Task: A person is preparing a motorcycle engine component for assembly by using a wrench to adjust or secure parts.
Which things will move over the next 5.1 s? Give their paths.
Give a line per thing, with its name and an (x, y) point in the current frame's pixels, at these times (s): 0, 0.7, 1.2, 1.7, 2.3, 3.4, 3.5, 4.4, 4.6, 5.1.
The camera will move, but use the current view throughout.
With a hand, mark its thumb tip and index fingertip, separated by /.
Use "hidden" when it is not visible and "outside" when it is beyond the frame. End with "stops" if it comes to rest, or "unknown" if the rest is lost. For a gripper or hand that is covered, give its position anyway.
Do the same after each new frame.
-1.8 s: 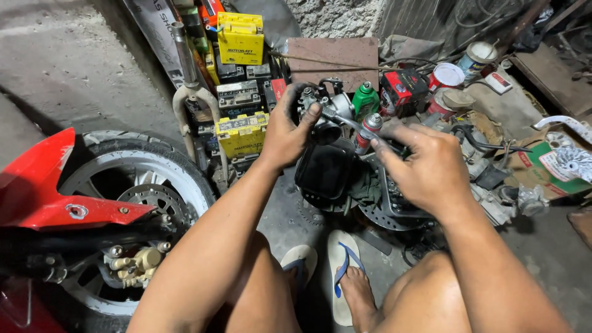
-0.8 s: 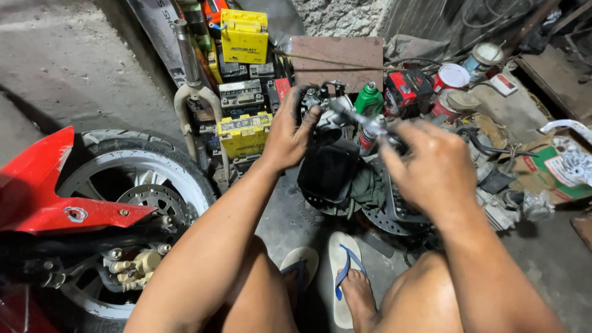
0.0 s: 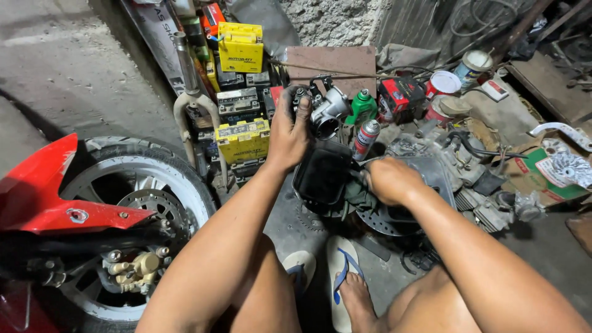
toothbrush with green grip: (359, 167) (366, 128) (354, 125) (339, 152) (346, 162) (357, 137) (372, 128) (359, 176) stops
left hand: (304, 98)/(304, 87) (315, 104)/(305, 90) (311, 109)/(292, 93) (322, 108)/(292, 97) (332, 106)/(302, 95) (314, 106)/(288, 95) (314, 107)/(287, 96) (325, 106)/(300, 95) (327, 107)/(300, 96) (326, 107)/(296, 93)
right hand: (371, 180)/(374, 178) (392, 141)/(385, 130) (370, 141)/(373, 135) (342, 165)/(347, 160) (351, 177)/(350, 169) (373, 162)/(370, 147) (390, 156)/(386, 143) (367, 182)/(372, 173) stops

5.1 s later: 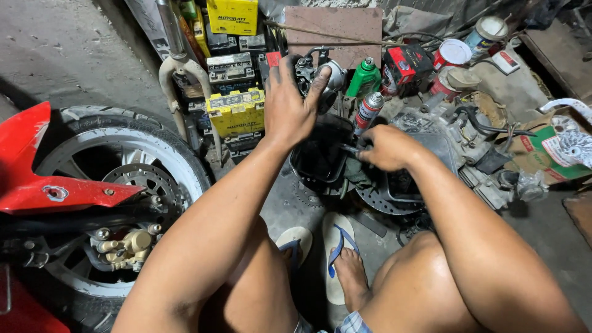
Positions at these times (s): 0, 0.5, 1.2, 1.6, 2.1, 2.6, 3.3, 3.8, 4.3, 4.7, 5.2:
toothbrush with green grip: (353, 150) (369, 129) (369, 106) (366, 103) (359, 112) (353, 117) (350, 111) (350, 110) (342, 131) (337, 141) (336, 146)
left hand: (326, 75)/(293, 59) (318, 73)/(286, 58) (316, 69)/(294, 61) (315, 69)/(293, 61) (316, 70)/(293, 63) (319, 73)/(296, 64) (320, 76)/(294, 65) (321, 77)/(293, 67) (316, 75)/(290, 66) stops
right hand: (366, 157)/(370, 149) (379, 139)/(377, 124) (378, 119)/(377, 107) (378, 114)/(374, 109) (371, 135)/(365, 121) (364, 132)/(358, 122) (363, 127)/(355, 117) (363, 125)/(357, 116) (348, 148)/(342, 135) (340, 155)/(335, 150) (338, 157)/(332, 153)

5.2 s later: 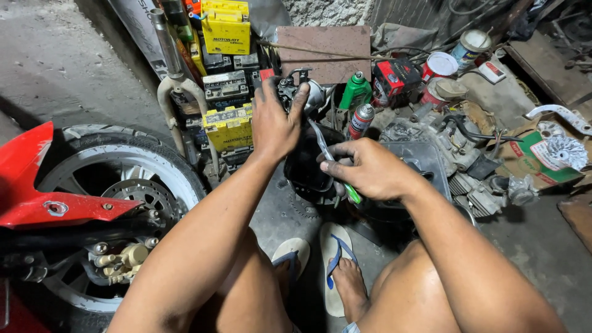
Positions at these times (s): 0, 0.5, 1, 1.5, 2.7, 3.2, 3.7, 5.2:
toothbrush with green grip: (327, 155) (328, 156) (329, 157) (330, 158) (329, 157) (329, 156) (329, 158) (352, 107)
left hand: (305, 88)/(280, 82) (304, 87)/(279, 82) (302, 85)/(279, 82) (299, 85)/(277, 81) (301, 85)/(277, 82) (302, 85)/(278, 83) (302, 86)/(279, 83) (288, 78)/(275, 80)
right hand: (329, 166)/(324, 162) (331, 169)/(326, 164) (333, 167)/(327, 163) (335, 168)/(328, 165) (331, 168)/(326, 161) (334, 168)/(326, 164) (335, 167)/(327, 161) (368, 133)/(362, 118)

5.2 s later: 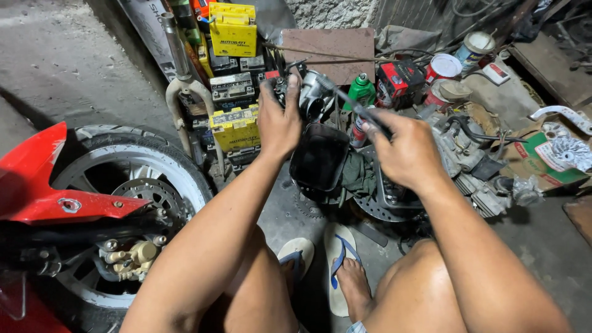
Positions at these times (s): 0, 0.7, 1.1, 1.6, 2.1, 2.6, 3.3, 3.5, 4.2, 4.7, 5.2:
metal carburetor: (308, 94) (312, 97) (314, 101) (311, 94) (304, 90) (309, 87) (305, 89) (292, 90) (305, 93) (320, 91) (323, 93)
toothbrush with green grip: (357, 108) (357, 105) (368, 118) (354, 113) (369, 103) (369, 103) (357, 104) (372, 99) (358, 105) (364, 98) (372, 99)
left hand: (293, 80)/(280, 81) (280, 72)/(277, 86) (284, 75)/(286, 75) (282, 69)/(277, 71) (270, 74)/(272, 69) (268, 69)/(275, 70) (262, 52)/(288, 86) (247, 59)/(280, 84) (257, 71)/(294, 79) (278, 61)/(298, 91) (281, 68)/(303, 89)
right hand: (372, 133)/(366, 119) (373, 126)/(369, 112) (378, 133)/(370, 124) (374, 131)/(365, 117) (383, 124)/(380, 113) (380, 122)/(377, 110) (369, 124)/(367, 111) (384, 121)/(384, 107) (364, 119)/(359, 105) (370, 114)/(367, 101) (379, 116)/(377, 102)

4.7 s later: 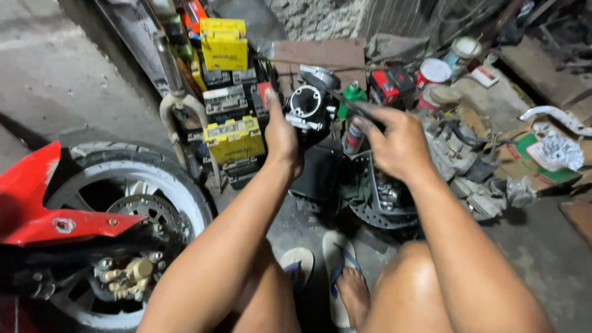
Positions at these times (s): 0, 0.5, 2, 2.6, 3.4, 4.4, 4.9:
toothbrush with green grip: (353, 107) (361, 108) (359, 102) (345, 111) (369, 102) (362, 106) (355, 105)
left hand: (267, 76)/(289, 103) (270, 82)/(294, 101) (281, 82)/(296, 94) (280, 73)/(298, 82) (276, 76)/(296, 86) (276, 75)/(296, 84) (273, 92)/(297, 84)
right hand: (360, 123)/(356, 110) (369, 124)/(366, 110) (364, 122)/(364, 109) (354, 129)/(350, 115) (383, 124)/(379, 110) (369, 123)/(366, 110) (366, 127)/(364, 109)

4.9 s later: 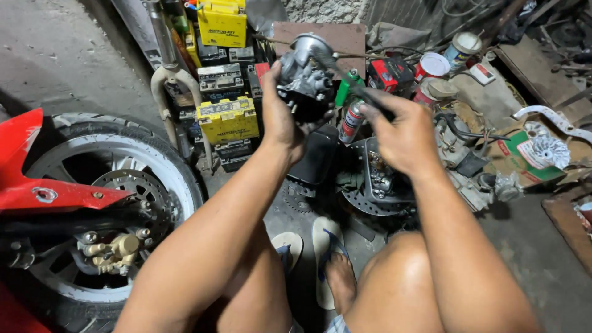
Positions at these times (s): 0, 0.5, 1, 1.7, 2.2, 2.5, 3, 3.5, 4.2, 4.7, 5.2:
toothbrush with green grip: (357, 89) (360, 91) (350, 92) (354, 93) (361, 88) (352, 93) (345, 95) (345, 94) (346, 98) stops
left hand: (274, 67)/(299, 61) (281, 50)/(299, 66) (277, 50)/(296, 63) (282, 63)/(294, 73) (278, 60)/(286, 64) (279, 65)/(286, 71) (282, 62)/(289, 67) (280, 59)/(294, 68) (277, 64)/(289, 70) (280, 65)/(289, 70) (283, 64)/(289, 68)
right hand: (367, 112)/(366, 93) (365, 107)/(362, 92) (358, 108)/(353, 95) (362, 111)/(358, 97) (367, 107)/(364, 94) (361, 112)/(358, 99) (356, 113)/(353, 100) (353, 112)/(351, 99) (353, 115)/(351, 103) stops

